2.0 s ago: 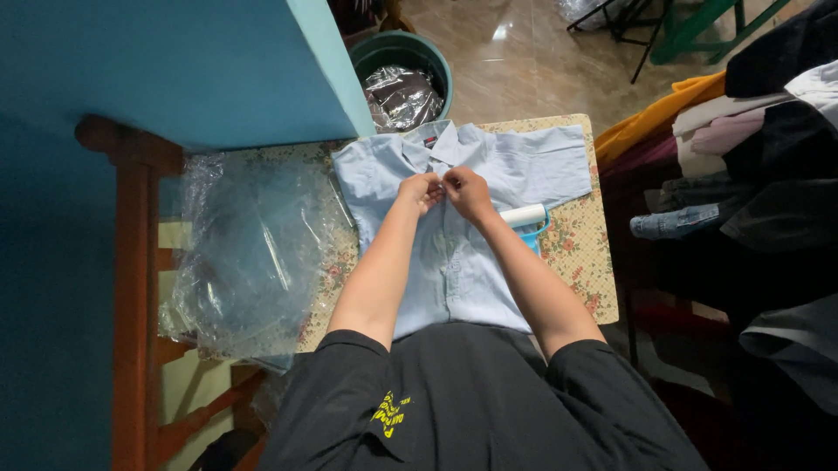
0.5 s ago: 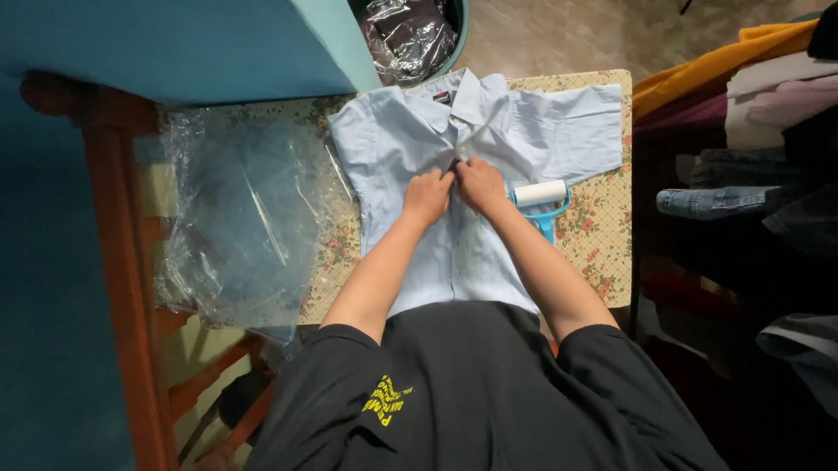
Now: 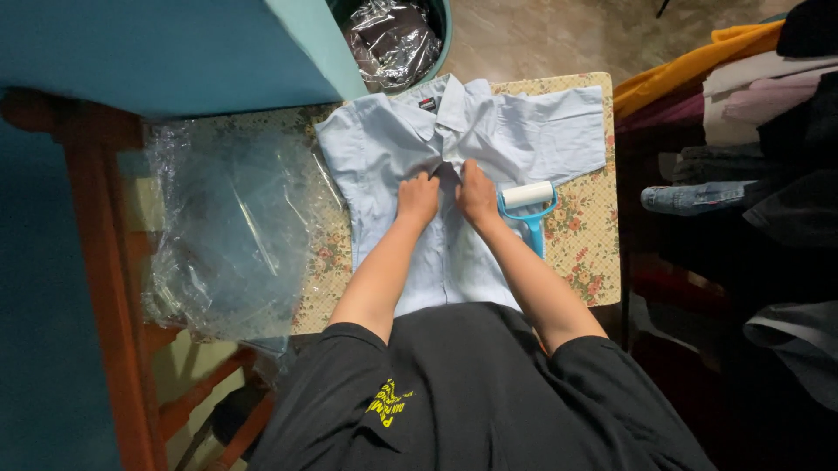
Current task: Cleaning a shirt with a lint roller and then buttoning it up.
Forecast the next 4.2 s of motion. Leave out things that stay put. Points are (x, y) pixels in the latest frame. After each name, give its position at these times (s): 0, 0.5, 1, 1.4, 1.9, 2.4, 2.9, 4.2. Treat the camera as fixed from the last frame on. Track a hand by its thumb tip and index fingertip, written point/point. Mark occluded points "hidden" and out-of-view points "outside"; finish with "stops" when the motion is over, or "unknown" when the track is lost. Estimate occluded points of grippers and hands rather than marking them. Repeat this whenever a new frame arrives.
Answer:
light blue button-up shirt: (443, 190) (442, 191) (444, 192) (447, 194) (450, 196) (449, 204) (452, 208) (442, 204)
left hand: (430, 191)/(433, 186) (426, 191)/(424, 175) (430, 189)/(431, 181) (437, 191)/(440, 186) (445, 198)/(444, 196) (447, 199)/(447, 195) (450, 194)/(449, 191) (435, 229)/(434, 218)
right hand: (460, 185)/(464, 172) (462, 189)/(464, 184) (457, 199)/(460, 195) (456, 201)/(459, 198) (450, 198)/(452, 196) (450, 207)/(449, 202) (453, 212)/(452, 208) (444, 221)/(444, 221)

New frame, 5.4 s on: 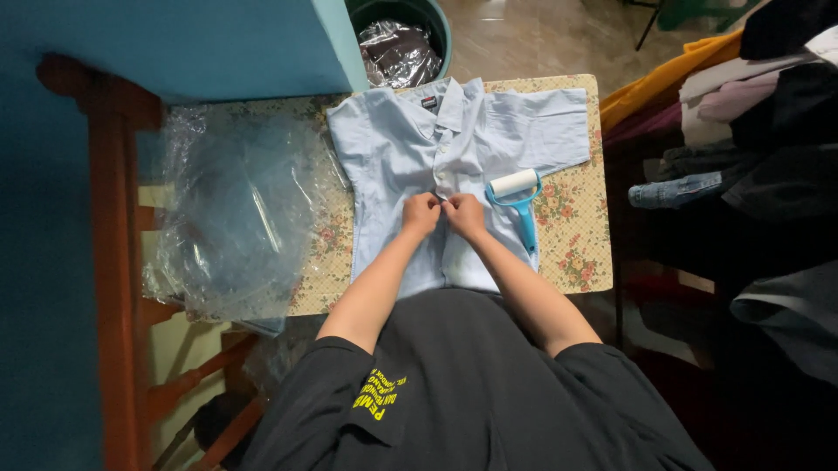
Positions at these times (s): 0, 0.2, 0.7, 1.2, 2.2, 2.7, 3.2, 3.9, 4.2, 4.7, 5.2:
left hand: (437, 205)/(438, 203) (438, 204)/(439, 204) (435, 207)/(438, 205) (438, 205)/(431, 200) (436, 209)/(430, 202) (436, 206)/(432, 200) (437, 208)/(434, 203) (440, 205)/(433, 196) (439, 207)/(438, 199) (423, 238)/(419, 234) (431, 248)/(432, 242)
right hand: (444, 202)/(444, 204) (445, 207)/(446, 205) (442, 210)/(444, 208) (437, 212)/(436, 210) (437, 214)/(438, 212) (437, 211)/(441, 210) (441, 212)/(441, 206) (438, 212)/(442, 208) (441, 209)/(441, 212) (442, 236)/(434, 231) (454, 233)/(458, 225)

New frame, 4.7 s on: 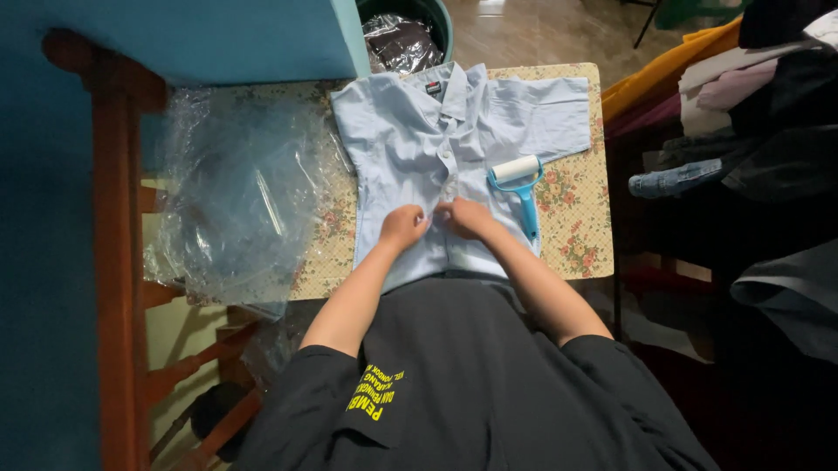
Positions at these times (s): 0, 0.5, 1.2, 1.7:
right hand: (446, 218)/(437, 214) (458, 217)/(462, 209) (473, 216)/(472, 211) (462, 221)/(465, 226)

